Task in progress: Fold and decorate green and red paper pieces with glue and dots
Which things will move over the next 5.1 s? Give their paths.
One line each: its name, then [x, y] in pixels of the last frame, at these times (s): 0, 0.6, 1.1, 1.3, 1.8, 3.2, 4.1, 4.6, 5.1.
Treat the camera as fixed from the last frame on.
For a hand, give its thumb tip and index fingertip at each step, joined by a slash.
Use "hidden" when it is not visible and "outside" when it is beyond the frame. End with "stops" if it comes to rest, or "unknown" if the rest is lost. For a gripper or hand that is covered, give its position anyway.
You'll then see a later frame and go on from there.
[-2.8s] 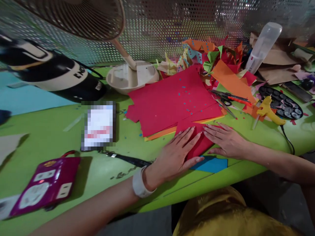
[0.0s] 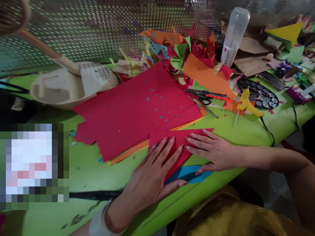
small red paper piece: [179, 149] [179, 150] [180, 152] [177, 154] [174, 159] [175, 162] [177, 151] [177, 183] [177, 183]
blue paper strip: [188, 174] [188, 174] [188, 174] [188, 174] [188, 174] [188, 174] [160, 206] [160, 133] [179, 63]
left hand: [183, 182]/[182, 148] [184, 182]/[183, 147] [186, 170]/[185, 145] [178, 158]/[184, 146] [178, 152]/[183, 140] [189, 154]/[181, 138] [172, 173]/[182, 135] [143, 138]/[150, 116] [165, 145]/[171, 129]
right hand: [196, 176]/[185, 150] [209, 159]/[204, 129] [198, 172]/[191, 143] [198, 171]/[190, 142] [195, 185]/[187, 148] [212, 156]/[206, 132] [192, 179]/[195, 160] [196, 127]/[203, 125] [191, 62]/[192, 68]

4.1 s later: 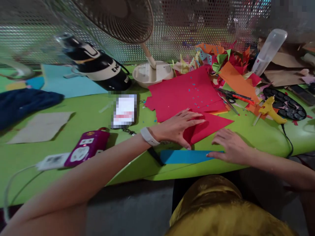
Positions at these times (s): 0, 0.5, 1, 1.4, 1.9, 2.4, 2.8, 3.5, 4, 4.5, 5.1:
small red paper piece: [204, 127] [203, 143] [203, 143] [203, 143] [203, 143] [203, 143] [228, 111] [196, 122] [221, 97] [192, 107] [198, 104]
blue paper strip: [187, 157] [202, 105] [218, 69] [206, 64] [203, 64] stops
left hand: [192, 147]/[206, 122] [185, 112]/[190, 100] [194, 124]/[200, 115] [195, 127]/[200, 118] [195, 127]/[200, 118] [192, 121]/[191, 116] [161, 93]/[170, 110] [177, 119]/[188, 114] [169, 130]/[181, 126] [188, 112]/[188, 110] [189, 112]/[190, 113]
right hand: [208, 155]/[212, 144] [221, 114]/[226, 115] [225, 69]/[225, 74] [218, 70]/[217, 72] [213, 64]/[215, 66] [212, 102]/[215, 105] [233, 106]/[231, 106] [219, 117]/[217, 117] [234, 106]/[232, 103] [209, 118]/[212, 100] [209, 113]/[211, 115]

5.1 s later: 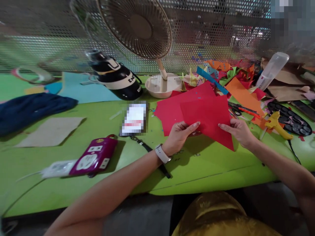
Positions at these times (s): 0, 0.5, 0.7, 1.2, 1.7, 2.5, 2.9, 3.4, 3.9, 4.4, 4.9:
small red paper piece: [209, 117] [212, 113] [215, 123] [222, 137] [220, 139] [219, 138] [219, 135] [218, 127] [218, 127] [218, 132] [218, 131]
left hand: [199, 124]/[198, 124] [193, 121]/[193, 123] [196, 130]/[199, 126] [198, 140]/[207, 142] [199, 142]/[208, 143] [200, 146]/[206, 143] unknown
right hand: [219, 126]/[219, 127] [224, 122]/[224, 125] [235, 119]/[229, 119] [235, 125]/[226, 127] [220, 131]/[220, 116] [218, 127]/[220, 112] [228, 159]/[219, 139] [222, 130]/[225, 130] [223, 128]/[226, 130] [223, 130]/[226, 131] [224, 131]/[226, 130]

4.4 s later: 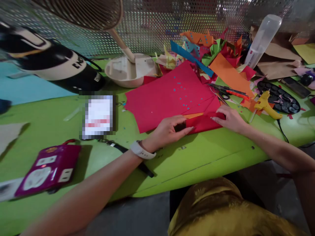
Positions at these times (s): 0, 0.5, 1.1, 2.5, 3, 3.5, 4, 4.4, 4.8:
small red paper piece: [206, 120] [205, 119] [208, 118] [210, 115] [209, 118] stops
left hand: [193, 129]/[190, 129] [193, 127]/[192, 115] [199, 155]/[207, 128] [198, 155]/[206, 130] stops
right hand: [211, 117]/[215, 118] [212, 118]/[214, 117] [211, 118]/[213, 117] [205, 153]/[203, 128] [219, 147]/[219, 126] [212, 129]/[217, 130] [211, 131]/[220, 130] [226, 128]/[237, 126] [210, 133]/[223, 129]

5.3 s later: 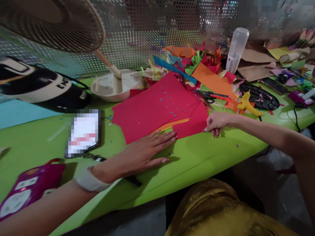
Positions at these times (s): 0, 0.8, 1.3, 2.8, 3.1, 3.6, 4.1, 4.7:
small red paper piece: [195, 123] [198, 120] [200, 120] [199, 120] [196, 119] [191, 117] stops
orange and black craft knife: [214, 95] [214, 95] [214, 95] [214, 95] [215, 94] [214, 102] [218, 110] [219, 114]
left hand: [166, 161]/[178, 139] [208, 133]/[192, 140] [209, 131]/[193, 141] [195, 149]/[198, 129] unknown
right hand: [201, 134]/[211, 131] [202, 133]/[212, 132] [208, 129]/[218, 127] [210, 105]/[213, 104] [215, 98]/[214, 95] [220, 104]/[214, 101] [224, 111]/[219, 111] [225, 114]/[219, 113]

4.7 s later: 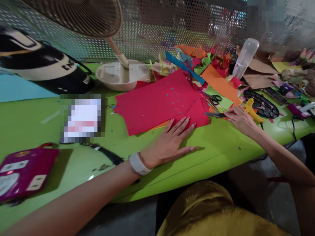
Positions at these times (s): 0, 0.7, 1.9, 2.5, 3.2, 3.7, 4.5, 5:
orange and black craft knife: [223, 116] [222, 122] [219, 125] [217, 125] [212, 125] [208, 126] [203, 127] [203, 129]
left hand: [194, 149]/[195, 125] [194, 150]/[195, 126] [196, 149]/[196, 125] [183, 124]/[189, 122] [183, 125]/[190, 122] [183, 125]/[190, 122] stops
right hand: [228, 117]/[222, 116] [225, 122]/[217, 121] [223, 126]/[214, 125] [221, 126]/[214, 125] [216, 127]/[210, 128] [212, 127]/[206, 129] [208, 128]/[202, 128] [207, 130]/[201, 129]

